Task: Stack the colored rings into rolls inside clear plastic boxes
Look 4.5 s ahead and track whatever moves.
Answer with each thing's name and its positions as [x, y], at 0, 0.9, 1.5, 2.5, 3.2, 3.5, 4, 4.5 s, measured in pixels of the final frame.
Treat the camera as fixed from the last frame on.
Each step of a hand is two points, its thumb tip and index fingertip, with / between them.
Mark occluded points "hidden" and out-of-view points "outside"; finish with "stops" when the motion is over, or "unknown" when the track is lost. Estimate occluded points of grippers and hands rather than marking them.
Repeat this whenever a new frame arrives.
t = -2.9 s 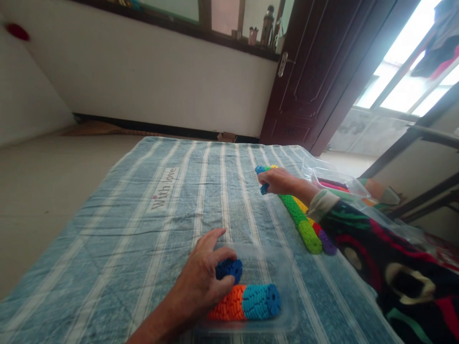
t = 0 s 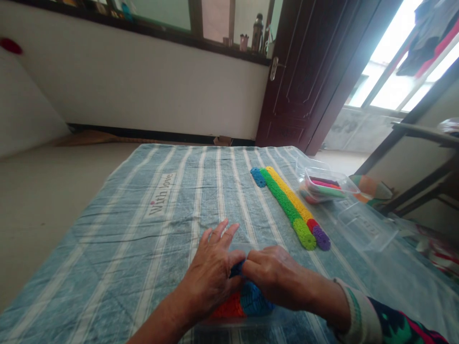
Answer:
small stack of blue rings: [261, 182] [259, 181] [257, 181] [240, 268] [249, 269] [250, 267] [252, 266] [246, 267]
left hand: [238, 278]/[244, 266] [231, 284]/[242, 270] [231, 282]/[242, 268] [243, 279]/[247, 259] [241, 280]/[247, 258] [241, 281]/[249, 257] [248, 277]/[248, 258] [250, 278]/[250, 262]
right hand: [248, 274]/[252, 281] [262, 187]/[257, 178] [261, 180]/[257, 181] [254, 268]/[250, 273] [261, 270]/[248, 265] [262, 269]/[249, 266] [260, 270]/[252, 268] [260, 271]/[247, 269]

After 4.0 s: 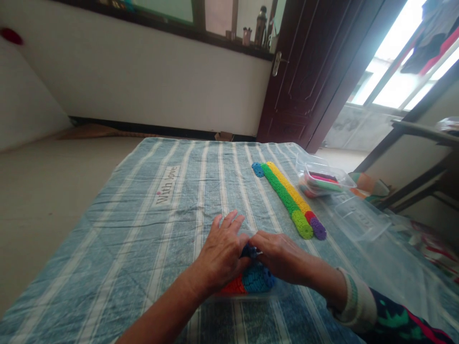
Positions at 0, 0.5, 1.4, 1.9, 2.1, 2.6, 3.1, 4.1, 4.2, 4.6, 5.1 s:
small stack of blue rings: [259, 172] [259, 172] [259, 172] [256, 170] [255, 171] [254, 172] [264, 231] [251, 250] [251, 250] [257, 253] [256, 253]
left hand: [248, 261]/[248, 245] [250, 262]/[250, 248] [249, 264]/[248, 252] [250, 268]/[248, 254] [250, 266]/[248, 252] [250, 264]/[248, 253] [250, 260]/[251, 248] [253, 259]/[255, 246] [254, 259]/[255, 246] [252, 261]/[253, 249] [262, 261]/[257, 247]
right hand: [260, 255]/[252, 253] [259, 256]/[247, 254] [263, 176]/[260, 171] [258, 177]/[255, 169] [259, 177]/[255, 170] [259, 172]/[256, 173] [268, 231]/[268, 233] [263, 255]/[258, 259] [263, 255]/[260, 260] [264, 253]/[263, 257] [262, 254]/[259, 257]

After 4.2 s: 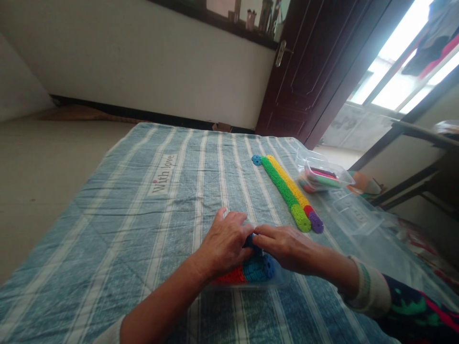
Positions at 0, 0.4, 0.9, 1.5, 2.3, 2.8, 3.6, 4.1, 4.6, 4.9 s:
small stack of blue rings: [257, 160] [257, 160] [257, 160] [257, 160] [252, 160] [251, 160] [255, 172] [262, 192] [264, 244] [262, 242]
left hand: [253, 250]/[254, 237] [252, 252]/[252, 240] [261, 251]/[256, 238] [255, 253]/[255, 243] [254, 258]/[250, 244] [255, 260]/[249, 245] [256, 249]/[257, 241] stops
right hand: [262, 246]/[259, 250] [263, 244]/[262, 248] [261, 245]/[258, 248] [266, 187]/[267, 193] [254, 166]/[250, 156] [254, 166]/[248, 159] [254, 177]/[249, 172] [265, 197]/[259, 195] [275, 241]/[268, 250] [272, 241]/[267, 250]

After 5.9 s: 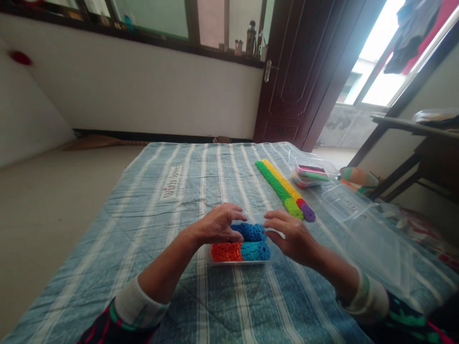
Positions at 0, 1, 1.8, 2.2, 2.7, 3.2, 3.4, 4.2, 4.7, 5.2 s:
roll of dark blue rings: [246, 232] [239, 232] [233, 233] [233, 232] [234, 232] [235, 232] [235, 233] [237, 233] [244, 232] [247, 231]
left hand: [243, 241]/[248, 225] [236, 240]/[243, 230] [222, 242]/[230, 229] [226, 242]/[232, 226] [227, 241]/[232, 229] [228, 240]/[233, 230] [228, 240]/[233, 229] [230, 240]/[234, 231] [239, 240]/[241, 227] [244, 240]/[244, 229]
right hand: [268, 231]/[263, 230] [245, 240]/[236, 223] [241, 242]/[242, 233] [241, 242]/[242, 233] [242, 242]/[245, 232] [243, 240]/[246, 233] [245, 241]/[245, 232] [250, 239]/[246, 230] [254, 237]/[246, 229] [254, 237]/[244, 229]

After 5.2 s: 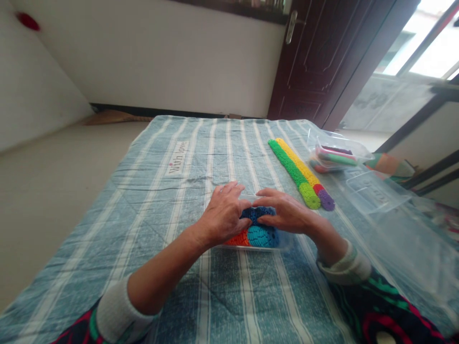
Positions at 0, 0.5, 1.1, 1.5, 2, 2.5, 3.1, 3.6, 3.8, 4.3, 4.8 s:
right hand: [261, 220]/[250, 211] [259, 220]/[257, 214] [262, 215]/[259, 206] [269, 220]/[265, 213] [272, 215]/[270, 212] [277, 216]/[273, 213] [277, 213]/[271, 220] [275, 209]/[269, 217] [275, 209]/[270, 217] [277, 209]/[278, 218] [277, 220]/[274, 227]

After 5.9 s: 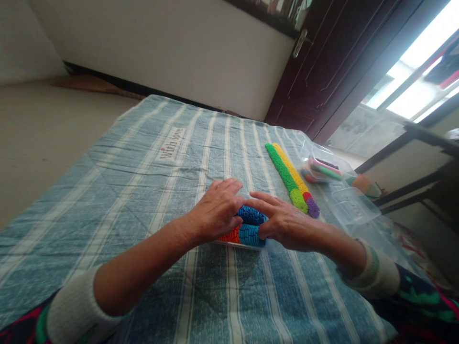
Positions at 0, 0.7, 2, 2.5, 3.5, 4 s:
roll of dark blue rings: [248, 214] [249, 214] [240, 209] stops
left hand: [238, 220]/[243, 206] [238, 221]/[240, 214] [267, 262]/[259, 245] stops
right hand: [263, 234]/[263, 243] [263, 230]/[259, 236] [261, 226]/[265, 224] [264, 215]/[263, 222] [271, 223]/[263, 225] [270, 224]/[264, 229]

